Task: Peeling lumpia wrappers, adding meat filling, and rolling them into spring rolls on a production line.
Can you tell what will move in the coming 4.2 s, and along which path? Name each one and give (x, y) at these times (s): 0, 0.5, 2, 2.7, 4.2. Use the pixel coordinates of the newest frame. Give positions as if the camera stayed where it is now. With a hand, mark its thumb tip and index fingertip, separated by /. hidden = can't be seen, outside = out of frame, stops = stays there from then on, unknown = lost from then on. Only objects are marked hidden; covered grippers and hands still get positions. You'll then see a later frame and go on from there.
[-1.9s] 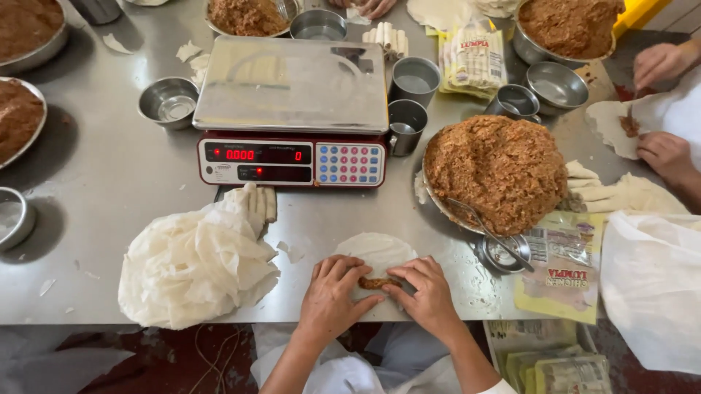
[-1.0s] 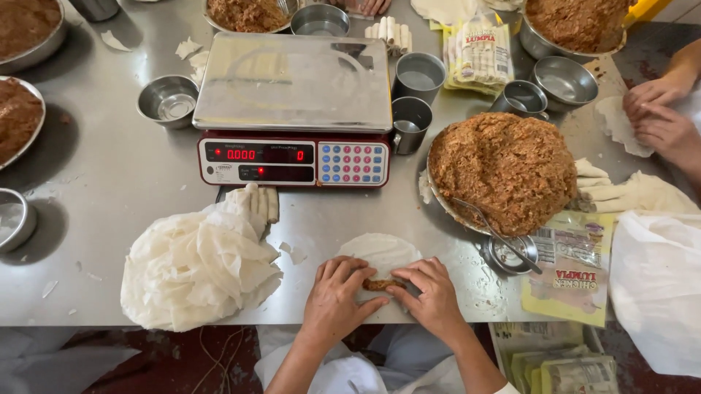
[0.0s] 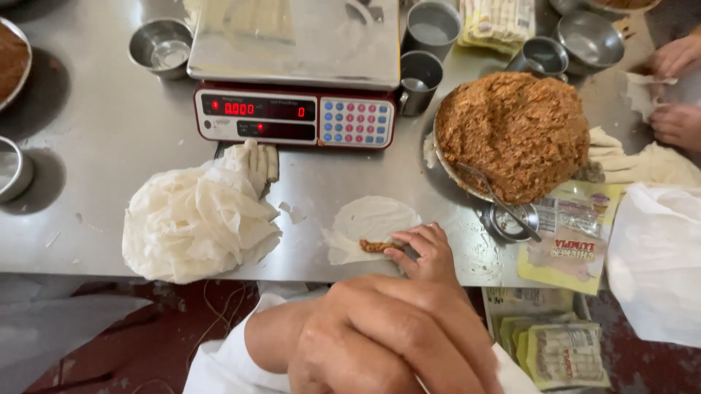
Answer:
left hand: outside/(426, 351) (382, 251)/(381, 240) (372, 245)/(364, 224) (384, 236)/(382, 221) unknown
right hand: (382, 252)/(390, 237) (385, 251)/(391, 239) (478, 239)/(485, 223) (394, 225)/(397, 224) (640, 84)/(625, 83)

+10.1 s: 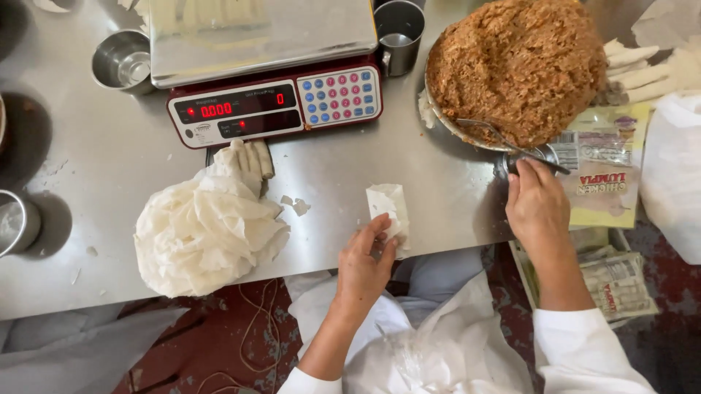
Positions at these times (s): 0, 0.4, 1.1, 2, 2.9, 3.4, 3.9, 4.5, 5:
lumpia wrapper with meat filling: (389, 213) (386, 212) (376, 207) (385, 213) (387, 206) (386, 203) stops
left hand: (395, 242)/(385, 217) (404, 246)/(397, 221) (413, 256)/(396, 227) (390, 245)/(396, 219) (390, 228)/(389, 226) (394, 231)/(392, 217) (392, 226)/(390, 214) (380, 231)/(388, 208) (378, 216)/(382, 202)
right hand: (514, 177)/(519, 165) (500, 179)/(521, 158) (371, 219)/(365, 189) (395, 242)/(397, 228) (398, 222)/(402, 219) (394, 227)/(389, 217) (390, 224)/(393, 216) (397, 212)/(393, 208) (395, 214)/(397, 208)

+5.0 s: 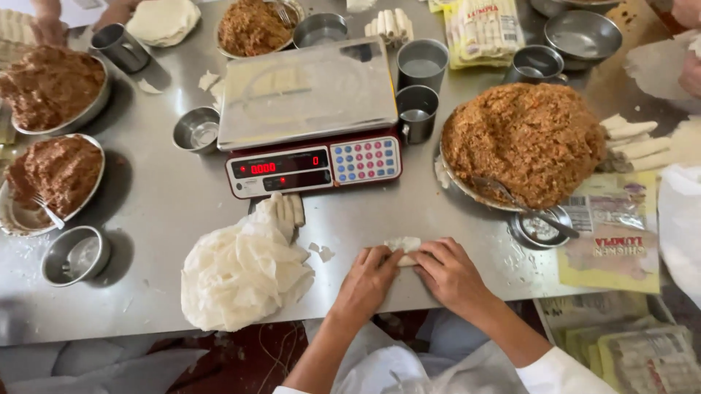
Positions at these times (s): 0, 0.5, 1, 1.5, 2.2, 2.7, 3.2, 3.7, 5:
right hand: (412, 265)/(414, 260) (418, 258)/(414, 252) (419, 251)/(414, 247) (414, 255)/(409, 243) stops

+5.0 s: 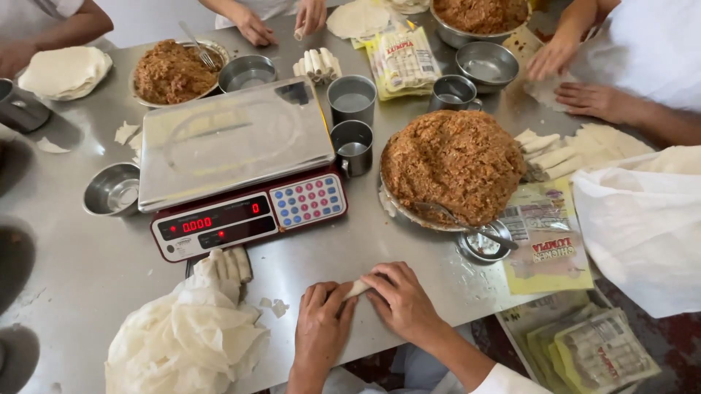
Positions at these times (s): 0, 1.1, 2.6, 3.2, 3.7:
lumpia wrapper with meat filling: (358, 288) (359, 290) (364, 304) (364, 301) (359, 295)
left hand: (353, 301)/(350, 284) (354, 301)/(350, 288) (361, 314)/(358, 301) (358, 312)/(360, 298) (362, 307)/(353, 282)
right hand: (368, 294)/(363, 278) (368, 293)/(362, 283) (369, 305)/(368, 299) (370, 305)/(364, 292) (363, 299)/(355, 280)

